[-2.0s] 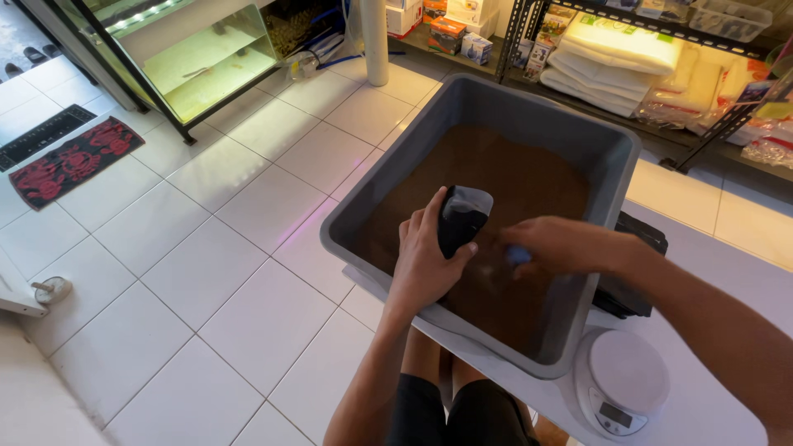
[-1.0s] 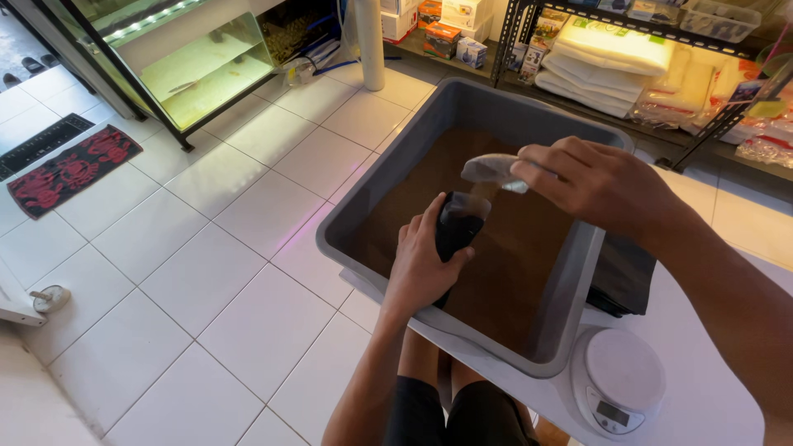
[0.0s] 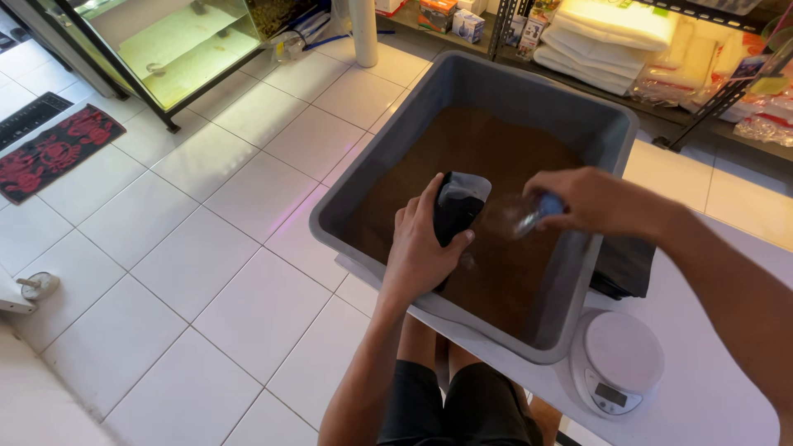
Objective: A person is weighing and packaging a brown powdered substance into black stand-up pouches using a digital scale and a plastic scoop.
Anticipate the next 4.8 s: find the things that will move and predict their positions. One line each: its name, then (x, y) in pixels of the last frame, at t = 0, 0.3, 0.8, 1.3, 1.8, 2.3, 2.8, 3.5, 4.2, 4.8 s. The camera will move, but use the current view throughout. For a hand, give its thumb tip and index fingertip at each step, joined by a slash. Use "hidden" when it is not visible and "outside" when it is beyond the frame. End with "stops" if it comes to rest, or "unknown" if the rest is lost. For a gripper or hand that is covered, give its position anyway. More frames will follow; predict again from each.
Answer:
clear plastic bottle scoop with blue cap: (523, 216) (535, 158) (522, 159) (493, 267) (552, 184) (509, 156) (489, 277) (557, 174) (527, 182) (509, 242)
right hand: (544, 229)/(528, 205) (561, 186)/(553, 142) (574, 161)/(539, 146) (511, 284)/(497, 263) (580, 206)/(563, 169) (548, 153)/(530, 138) (516, 282)/(504, 284) (586, 194)/(567, 154) (571, 187)/(535, 171) (523, 263)/(515, 239)

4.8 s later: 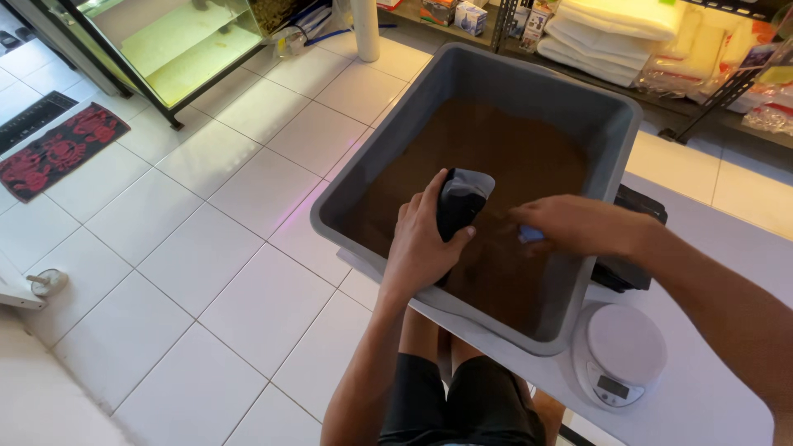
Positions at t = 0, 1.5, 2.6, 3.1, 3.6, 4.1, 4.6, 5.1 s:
clear plastic bottle scoop with blue cap: (511, 235) (487, 265) (505, 150) (489, 267) (528, 213) (514, 160) (529, 181) (498, 248)
right hand: (526, 256)/(518, 233) (509, 279)/(498, 267) (547, 161)/(522, 132) (512, 271)/(508, 273) (552, 227)/(530, 201) (550, 181)/(524, 140) (562, 180)/(538, 167) (503, 264)/(490, 237)

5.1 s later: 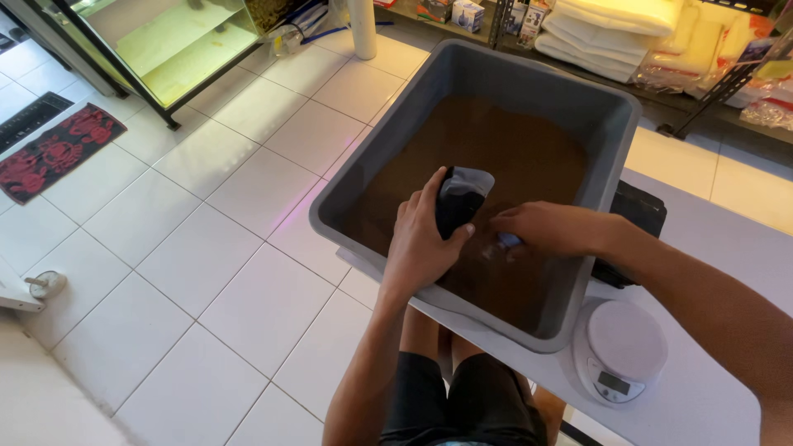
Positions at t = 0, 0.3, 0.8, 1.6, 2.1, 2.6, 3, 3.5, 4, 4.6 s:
black stand-up pouch: (458, 211) (458, 212) (458, 213) (459, 211) (460, 210) (458, 211) (457, 214) (463, 209) (583, 206) outside
clear plastic bottle scoop with blue cap: (498, 247) (525, 213) (516, 161) (487, 268) (546, 173) (506, 151) (510, 258) (492, 279) stops
left hand: (471, 230)/(440, 168) (469, 230)/(443, 171) (470, 232)/(448, 172) (470, 227)/(443, 169) (467, 227)/(447, 172) (467, 229)/(448, 172) (468, 221)/(441, 166) (476, 208)/(446, 153) (630, 233)/(566, 151) (773, 335)/(788, 289)
right hand: (504, 263)/(491, 236) (550, 225)/(527, 198) (552, 179)/(528, 142) (494, 285)/(482, 269) (573, 190)/(558, 154) (545, 158)/(522, 131) (536, 256)/(521, 235) (506, 246)/(509, 237) (580, 256)/(619, 204) (790, 377)/(780, 349)

